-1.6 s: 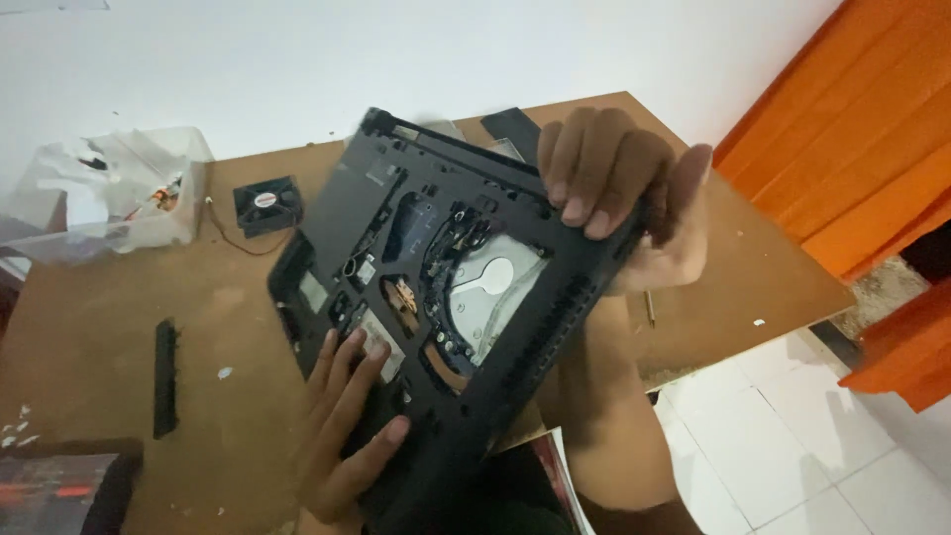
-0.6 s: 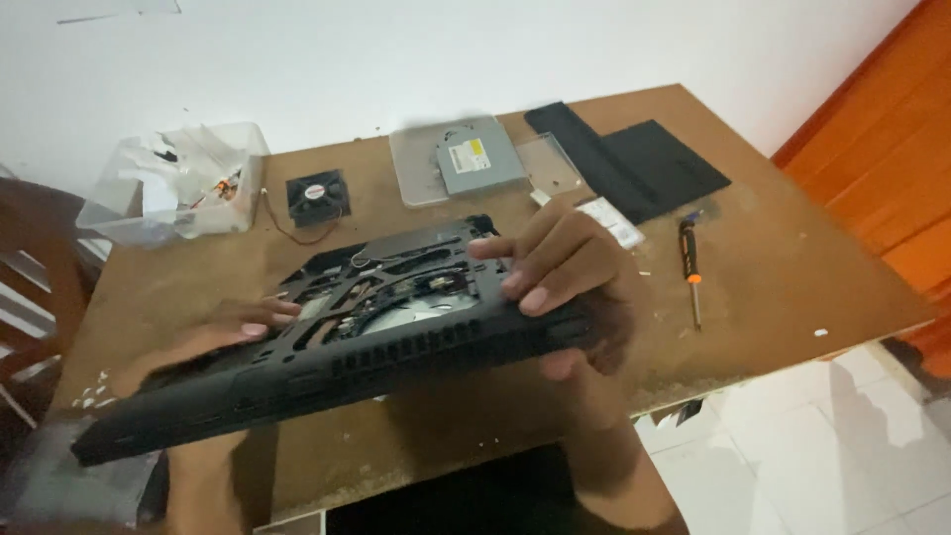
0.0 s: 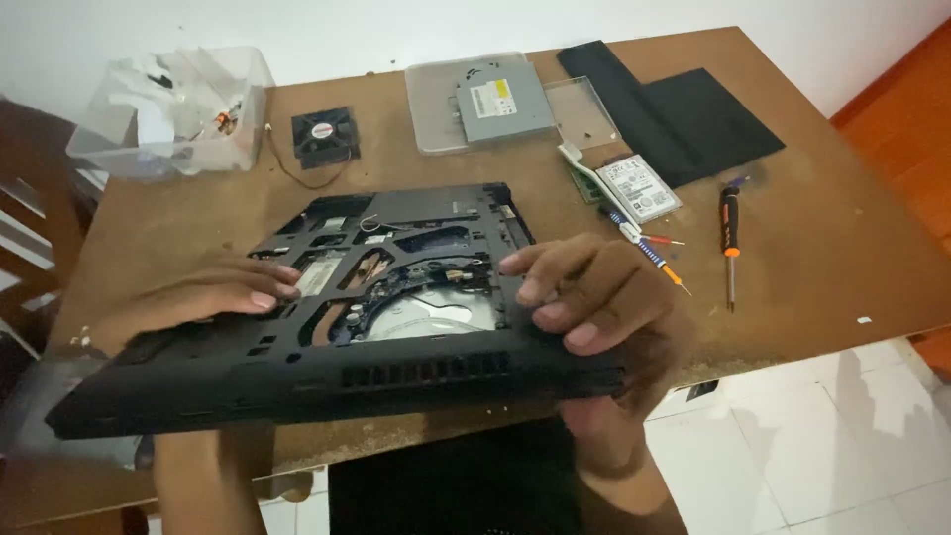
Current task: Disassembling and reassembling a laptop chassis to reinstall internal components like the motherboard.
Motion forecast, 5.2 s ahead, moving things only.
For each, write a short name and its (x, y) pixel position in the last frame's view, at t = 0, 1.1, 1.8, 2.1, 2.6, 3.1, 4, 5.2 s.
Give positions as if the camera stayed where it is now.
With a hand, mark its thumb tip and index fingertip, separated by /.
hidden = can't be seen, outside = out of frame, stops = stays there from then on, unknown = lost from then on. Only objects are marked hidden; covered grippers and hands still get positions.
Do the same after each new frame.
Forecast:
black laptop chassis: (371, 309) (364, 297) (348, 291) (336, 293) (372, 284) (365, 282) (361, 234) (350, 239)
left hand: (225, 355)/(269, 303) (251, 335)/(299, 279) (240, 299)/(257, 266) (217, 325)/(87, 340) (454, 329)/(467, 313) (450, 323)/(480, 305) (471, 275)/(475, 252) (459, 276)/(466, 253)
right hand: (577, 415)/(579, 337) (547, 380)/(528, 322) (504, 428)/(515, 328) (496, 379)/(509, 314) (506, 370)/(530, 325) (512, 336)/(515, 310) (519, 316)/(543, 246) (526, 313)/(549, 251)

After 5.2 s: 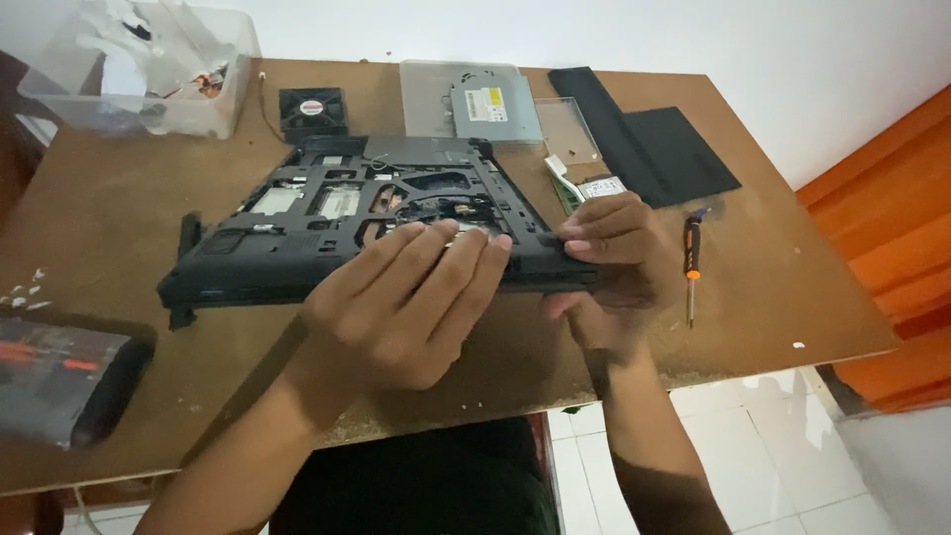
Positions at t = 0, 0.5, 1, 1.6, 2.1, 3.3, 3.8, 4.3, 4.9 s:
black laptop chassis: (383, 220) (368, 220) (364, 245) (374, 241) (398, 264) (405, 266) (411, 250) (403, 226) (419, 218)
left hand: (493, 267)/(501, 246) (486, 275)/(494, 251) (345, 311)/(307, 282) (321, 316)/(303, 294) (358, 377)/(335, 359) (360, 399)/(358, 386) (366, 383)/(366, 366) (369, 290)/(316, 278) (394, 303)/(321, 264)
right hand: (551, 309)/(573, 253) (545, 307)/(555, 266) (548, 313)/(564, 278) (534, 326)/(553, 293) (608, 332)/(559, 320) (548, 354)/(506, 354) (552, 335)/(510, 351) (594, 268)/(524, 271) (541, 251)/(490, 284)

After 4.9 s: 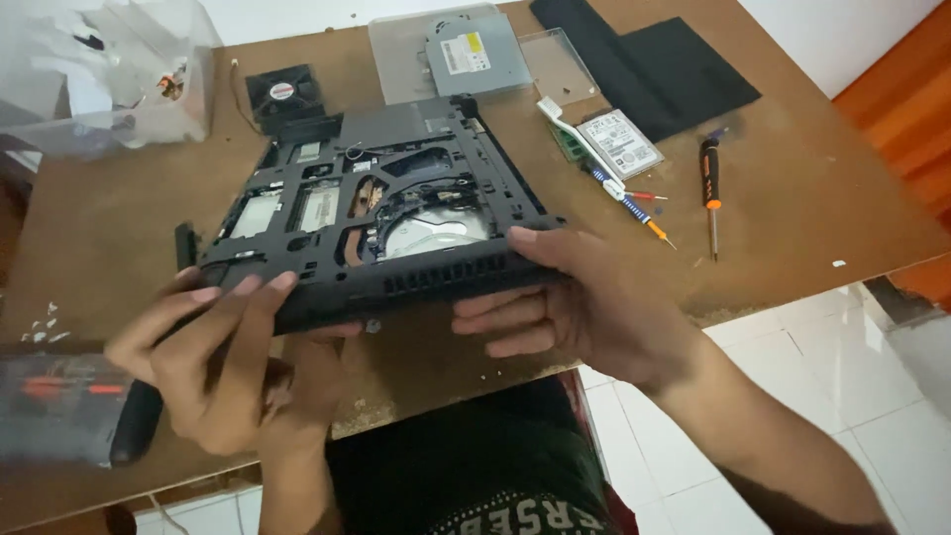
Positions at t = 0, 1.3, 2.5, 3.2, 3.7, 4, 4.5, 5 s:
black laptop chassis: (379, 215) (400, 153) (400, 169) (369, 161) (350, 166) (331, 169) (313, 188) (285, 201)
orange and black screwdriver: (712, 195) (712, 195) (718, 182) (752, 222) (764, 226) (771, 214) (764, 182) (750, 120)
left hand: (365, 308)/(283, 281) (297, 189)/(251, 173) (279, 232)/(313, 191) (270, 212)/(311, 167) (253, 216)/(304, 166) (212, 216)/(290, 166) (238, 223)/(299, 191) (246, 240)/(295, 211)
right hand: (514, 229)/(471, 268) (527, 189)/(588, 119) (726, 181)/(737, 212) (816, 201)/(838, 210) (781, 186)/(758, 218) (781, 187)/(809, 206) (849, 176)/(762, 181) (707, 133)/(708, 83)

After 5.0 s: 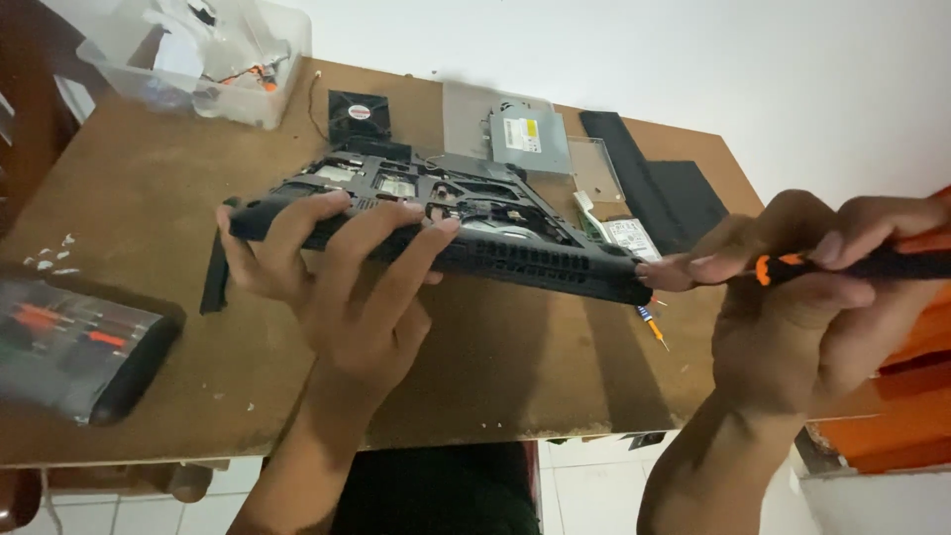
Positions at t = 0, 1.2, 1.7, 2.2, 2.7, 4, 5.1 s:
orange and black screwdriver: (810, 267) (805, 374) (828, 373) (838, 343) (779, 305) (761, 266) (726, 267)
left hand: (396, 241)/(448, 230) (410, 244)/(455, 228) (429, 240)/(465, 233) (421, 247)/(464, 230) (413, 245)/(462, 229) (404, 254)/(453, 236) (429, 257)/(454, 231)
right hand: (858, 274)/(826, 239) (811, 394)/(806, 359) (836, 381)/(828, 365) (875, 365)/(883, 321) (644, 287)/(729, 308) (662, 280)/(721, 284) (668, 297)/(660, 250)

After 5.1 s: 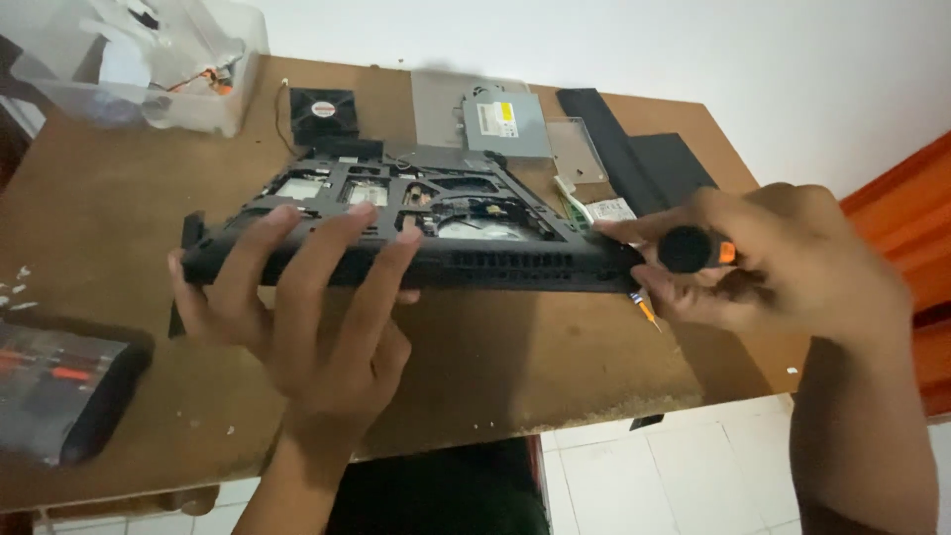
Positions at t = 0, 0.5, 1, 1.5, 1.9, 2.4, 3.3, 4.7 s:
black laptop chassis: (404, 220) (429, 231) (445, 236) (414, 216) (394, 218) (377, 224) (369, 231) (356, 239)
orange and black screwdriver: (706, 253) (626, 307) (582, 327) (594, 246) (659, 221) (693, 237) (779, 419) (792, 316)
left hand: (383, 271)/(408, 240) (377, 314)/(405, 290) (394, 330)/(393, 306) (552, 277)/(569, 269) (574, 290)/(577, 284) (569, 282)/(571, 288) (570, 297)/(553, 303) (550, 300)/(557, 305)
right hand: (648, 287)/(635, 238) (656, 325)/(586, 271) (658, 323)/(654, 319) (616, 294)/(614, 249) (618, 289)/(578, 226) (622, 294)/(629, 273) (821, 472)/(787, 427) (788, 323)/(793, 335)

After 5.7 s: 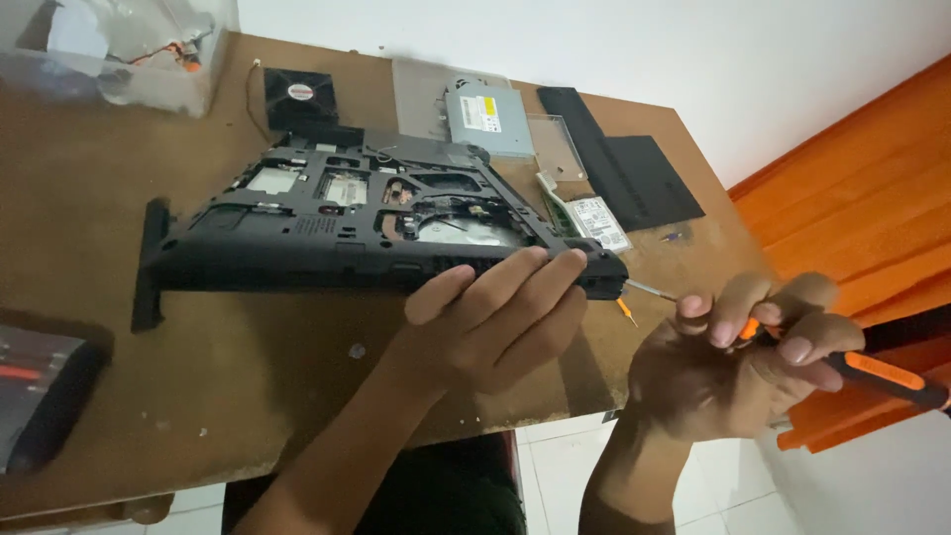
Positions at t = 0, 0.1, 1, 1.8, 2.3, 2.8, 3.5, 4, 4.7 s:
black laptop chassis: (386, 220) (383, 221) (377, 216) (381, 218) (374, 217) (378, 214) (378, 212) (395, 224) (389, 245)
orange and black screwdriver: (788, 342) (787, 344) (795, 394) (793, 293) (796, 319) (782, 319) (827, 326) (710, 307) (714, 322)
left hand: (572, 297)/(575, 294) (572, 292)/(569, 300) (571, 298)/(564, 300) (568, 298)/(566, 306) (560, 301)/(563, 306) (569, 304)/(567, 305) (564, 299)/(563, 302) (577, 319)/(581, 308) (561, 291)/(576, 279)
right hand: (817, 365)/(779, 351) (815, 357)/(779, 352) (833, 448)/(802, 405) (783, 273)/(800, 302) (845, 332)/(797, 324) (797, 313)/(778, 324) (778, 348)/(785, 291) (597, 296)/(642, 313) (588, 303)/(639, 318)

